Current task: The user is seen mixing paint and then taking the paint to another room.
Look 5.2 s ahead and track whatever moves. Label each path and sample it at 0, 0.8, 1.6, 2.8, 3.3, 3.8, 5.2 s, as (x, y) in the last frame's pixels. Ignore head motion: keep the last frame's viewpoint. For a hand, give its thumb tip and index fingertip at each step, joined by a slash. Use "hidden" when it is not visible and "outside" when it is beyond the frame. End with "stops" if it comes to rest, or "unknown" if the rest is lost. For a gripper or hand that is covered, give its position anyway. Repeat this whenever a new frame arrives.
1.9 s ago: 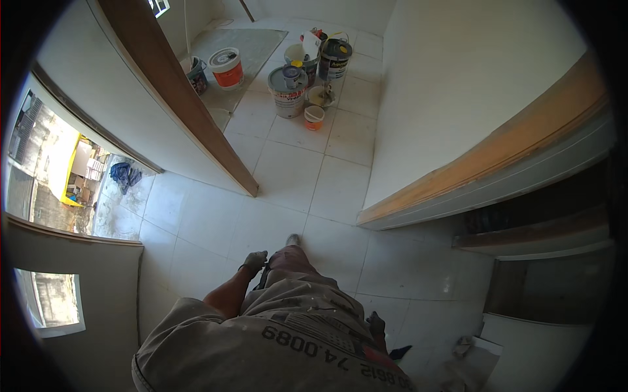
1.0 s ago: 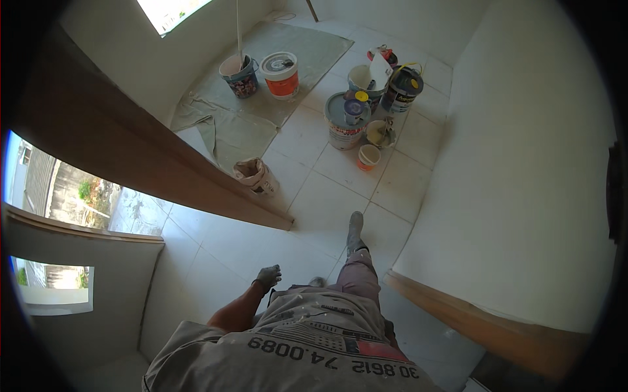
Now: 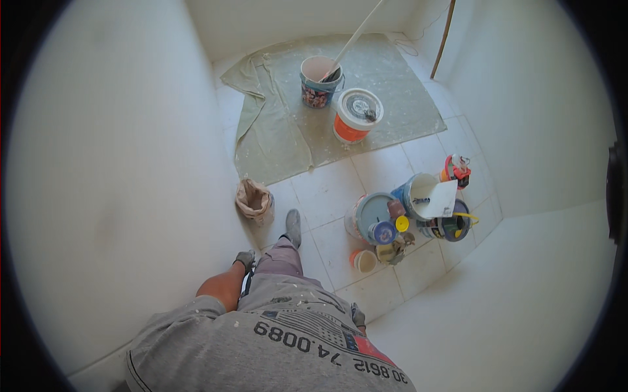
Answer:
long white roller pole: (355, 35) (355, 35) (355, 35) (338, 30) (320, 24) (320, 30) (292, 13)
left hand: (254, 259)/(250, 257) (245, 209)/(246, 206) (293, 89)/(295, 94) (361, 28)/(360, 22) (325, 1)/(318, 2) outside/(306, 1) (306, 19)/(300, 26)
right hand: (362, 292)/(354, 294) (356, 232)/(354, 232) (415, 140)/(413, 143) (382, 120)/(377, 124) (367, 140)/(359, 146) (357, 88)/(357, 96) (365, 158)/(361, 168)

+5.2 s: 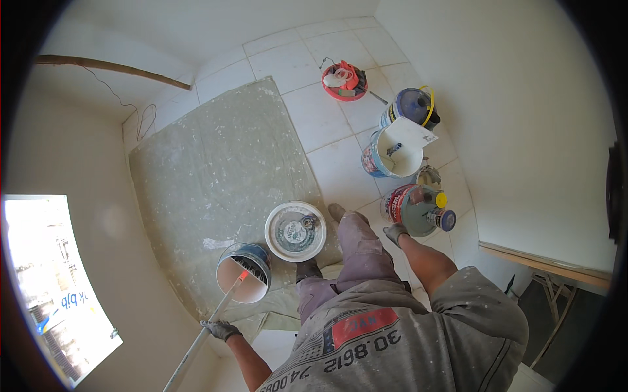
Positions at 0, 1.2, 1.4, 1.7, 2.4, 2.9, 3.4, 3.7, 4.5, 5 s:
paint-covered wide brush: hidden hidden hidden (416, 138) (416, 138) (416, 138) (410, 148) (406, 153) stops
paint-stained flat board: (410, 135) (424, 148) (434, 133) (434, 132) (442, 142) (442, 153) (450, 155) stops
long white roller pole: (203, 335) hidden hidden hidden hidden hidden hidden (424, 188) stops
left hand: (201, 313)/(205, 309) (290, 150)/(286, 155) (281, 162)/(279, 162) (295, 71)/(293, 72) (368, 87)/(364, 87) (388, 95)/(387, 90) (383, 105)/(389, 100) (382, 98)/(386, 94) (380, 100)/(383, 95) (378, 98)/(381, 93)
right hand: (385, 231)/(392, 232) (412, 172)/(417, 168) (422, 154)/(436, 155) (413, 145)/(421, 161) (409, 140)/(418, 161) (416, 146)/(420, 159) (400, 152)/(402, 159) (402, 149)/(400, 153) (397, 157)/(396, 157) (402, 152)/(398, 157)

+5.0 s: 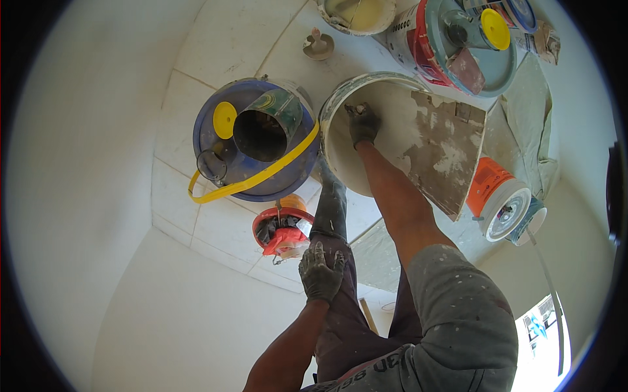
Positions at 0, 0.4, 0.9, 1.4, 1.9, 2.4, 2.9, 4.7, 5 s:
paint-covered wide brush: (355, 110) (342, 124) (359, 134) (344, 137) (359, 126) (368, 123) (352, 120) (361, 151) (373, 149)
right hand: (347, 109)/(357, 108) (338, 124)/(343, 118) (353, 133)/(356, 133) (349, 133)/(353, 133) (356, 128)/(357, 122) (365, 119)/(369, 118) (353, 118)/(361, 119) (370, 145)/(375, 147) (403, 149)/(402, 146)

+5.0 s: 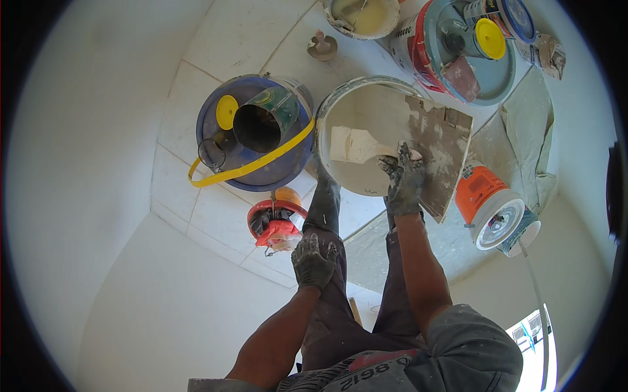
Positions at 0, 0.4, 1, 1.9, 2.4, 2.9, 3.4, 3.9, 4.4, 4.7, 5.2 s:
paint-covered wide brush: (367, 148) (357, 152) (371, 149) (362, 132) (366, 134) (366, 133) (364, 133) (366, 128) (365, 120) (380, 136) (312, 184)
right hand: (396, 150)/(396, 147) (365, 148)/(368, 148) (412, 167)/(406, 157) (396, 167)/(389, 162) (358, 187)/(361, 167) (368, 174)/(362, 163) (367, 166)/(362, 159) (365, 162)/(362, 154) (358, 150)/(353, 144) (352, 171)/(345, 158) (324, 195)/(321, 184)

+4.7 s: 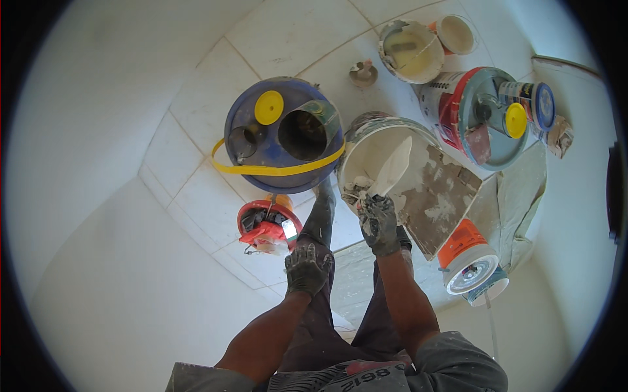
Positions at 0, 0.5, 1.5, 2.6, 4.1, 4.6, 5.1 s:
paint-covered wide brush: (391, 171) (306, 199) (329, 99) (330, 119) (270, 151) stops
paint-stained flat board: (442, 201) (442, 201) (442, 201) (442, 201) (442, 201) (424, 184) (396, 186)
open blue bucket of white paint: (388, 169) (388, 169) (388, 169) (388, 169) (388, 169) (377, 161) (382, 190)
open green tin can: (308, 130) (308, 130) (313, 129) (305, 143) (276, 140) stops
left hand: (328, 258)/(310, 245) (328, 259)/(312, 247) (332, 258)/(314, 247) (329, 260)/(312, 249) (321, 255)/(303, 241) (338, 183)/(340, 180) (374, 221)/(383, 220)
right hand: (366, 198)/(362, 184) (329, 211)/(329, 201) (333, 126)/(337, 117) (316, 149)/(323, 147) (418, 240)/(454, 242) (424, 224)/(432, 213) (434, 213)/(429, 207)

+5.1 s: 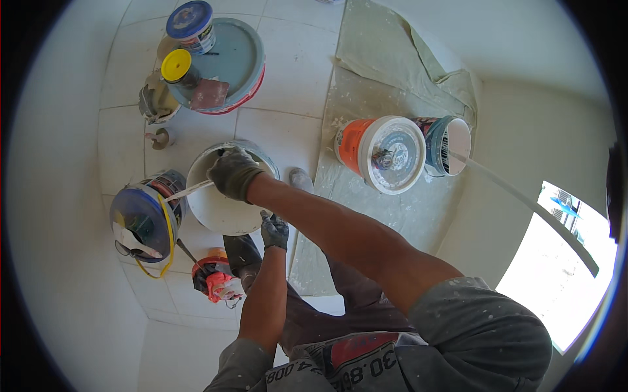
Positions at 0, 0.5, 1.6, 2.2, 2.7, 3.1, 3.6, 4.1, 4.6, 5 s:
paint-stained flat board: (194, 189) (214, 172) stops
small round metal object: (383, 158) (387, 150) (232, 67) stops
left hand: (262, 209)/(271, 202) (265, 231)/(267, 227) (267, 265)/(255, 260) (291, 247)/(282, 244) (362, 176)/(355, 179) (364, 177)/(357, 175) (365, 172)/(355, 175) (360, 155)/(351, 159) (356, 149)/(347, 150) (359, 148)/(346, 151)
right hand: (221, 177)/(220, 175) (372, 162)/(380, 142) (258, 95)/(271, 64) (397, 182)/(387, 185) (384, 190)/(376, 191) (386, 191)/(381, 192) (407, 183)/(415, 189) (399, 176)/(395, 179) (392, 178)/(385, 180) (387, 178)/(381, 178)

